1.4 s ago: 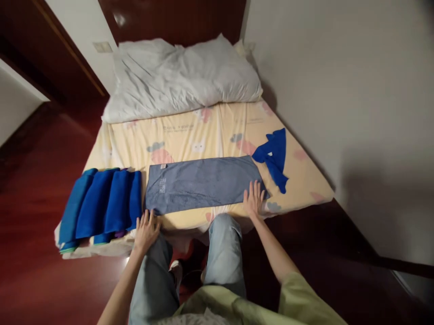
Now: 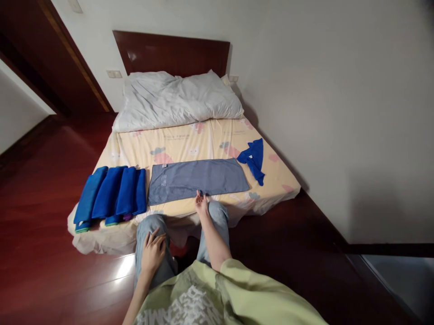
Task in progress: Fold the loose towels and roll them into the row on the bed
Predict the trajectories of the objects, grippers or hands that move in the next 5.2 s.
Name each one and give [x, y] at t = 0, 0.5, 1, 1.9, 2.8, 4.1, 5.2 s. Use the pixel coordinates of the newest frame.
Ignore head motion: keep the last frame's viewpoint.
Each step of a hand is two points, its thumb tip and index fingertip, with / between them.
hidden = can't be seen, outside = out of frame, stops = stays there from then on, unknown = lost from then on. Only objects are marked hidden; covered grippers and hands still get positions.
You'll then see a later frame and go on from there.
gray-blue towel: [197, 179] [197, 179] [198, 179] [200, 180] [198, 173] [171, 160] [176, 148]
left hand: [164, 241]/[168, 237] [165, 240]/[169, 236] [178, 203]/[183, 203] [199, 160]/[198, 161] [192, 147]/[193, 147] [111, 128]/[114, 127] [140, 125]/[139, 126]
right hand: [204, 194]/[201, 190] [201, 192]/[200, 188] [201, 193]/[200, 190] [203, 194]/[201, 192] [208, 187]/[203, 188] [219, 125]/[217, 133] [209, 124]/[208, 129]

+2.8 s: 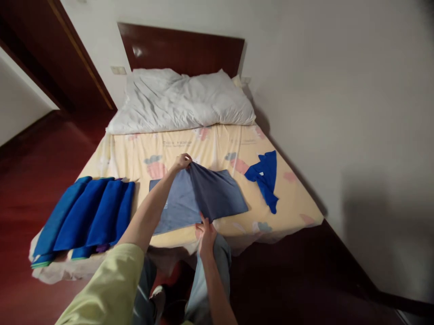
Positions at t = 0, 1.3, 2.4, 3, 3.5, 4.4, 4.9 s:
gray-blue towel: [197, 194] [118, 240] [156, 178] [178, 199] [180, 198] [181, 208] [183, 207]
left hand: [192, 161]/[192, 161] [15, 164]/[48, 152] [109, 141]/[114, 141] [151, 221]/[149, 217] [149, 221]/[149, 223] [156, 211]/[154, 212] unknown
right hand: [206, 218]/[200, 218] [227, 162]/[222, 175] [212, 141]/[211, 149] [202, 218]/[211, 222] [210, 218]/[209, 219] [204, 200]/[212, 205] [202, 178]/[202, 179]

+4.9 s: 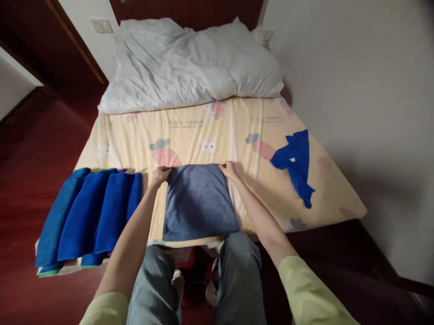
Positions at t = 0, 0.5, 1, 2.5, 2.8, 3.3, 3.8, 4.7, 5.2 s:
right hand: [219, 166]/[218, 167] [221, 161]/[221, 161] [208, 176]/[209, 166] [230, 234]/[221, 224] [234, 230]/[222, 221] [236, 232]/[226, 225] [235, 225]/[233, 222] [228, 217]/[233, 222] unknown

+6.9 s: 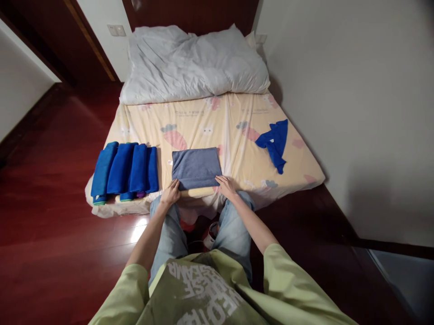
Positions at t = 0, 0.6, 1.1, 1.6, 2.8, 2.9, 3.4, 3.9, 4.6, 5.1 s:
left hand: [178, 191]/[181, 181] [171, 190]/[179, 183] [168, 191]/[175, 184] [170, 185]/[171, 183] [170, 187]/[171, 185] [171, 187]/[171, 183] [178, 192]/[180, 182] [170, 189]/[176, 181] [169, 182]/[169, 181] [170, 182]/[170, 181]

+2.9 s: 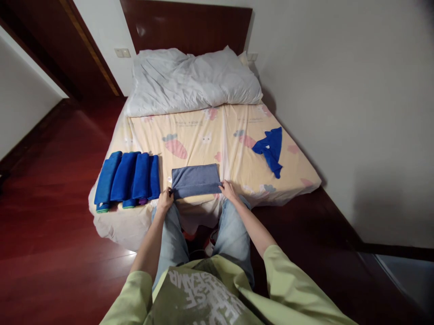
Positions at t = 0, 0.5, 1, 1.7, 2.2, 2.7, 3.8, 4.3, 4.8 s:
left hand: [172, 193]/[172, 190] [179, 198]/[182, 188] [171, 195]/[177, 187] [171, 189]/[171, 187] [171, 188]/[171, 187] [171, 188]/[171, 187] [171, 197]/[178, 187] [171, 191]/[173, 185] [172, 180]/[173, 177]
right hand: [220, 186]/[219, 183] [217, 193]/[211, 186] [221, 190]/[214, 184] [218, 184]/[218, 185] [217, 183]/[217, 183] [217, 183]/[217, 181] [221, 191]/[211, 186] [218, 184]/[214, 179] [215, 175]/[215, 174]

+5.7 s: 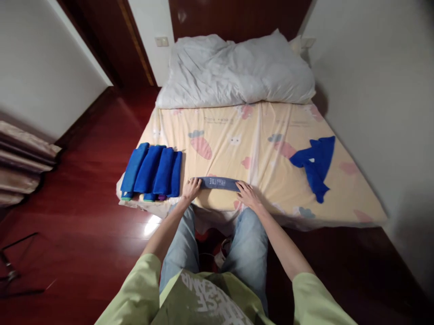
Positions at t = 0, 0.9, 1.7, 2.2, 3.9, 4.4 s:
gray-blue towel: [220, 183] [176, 183] [146, 173] [146, 170] [138, 166] [138, 166]
royal blue towel with white tag: [317, 162] [317, 162] [317, 162] [317, 162] hidden [300, 161]
left hand: [198, 188]/[201, 181] [159, 157]/[162, 156] [141, 147]/[146, 145] [137, 150]/[143, 143] [188, 241]/[191, 234] [186, 244]/[191, 240]
right hand: [239, 192]/[234, 183] [175, 209]/[172, 206] [122, 193]/[122, 194] [124, 196]/[123, 193] unknown

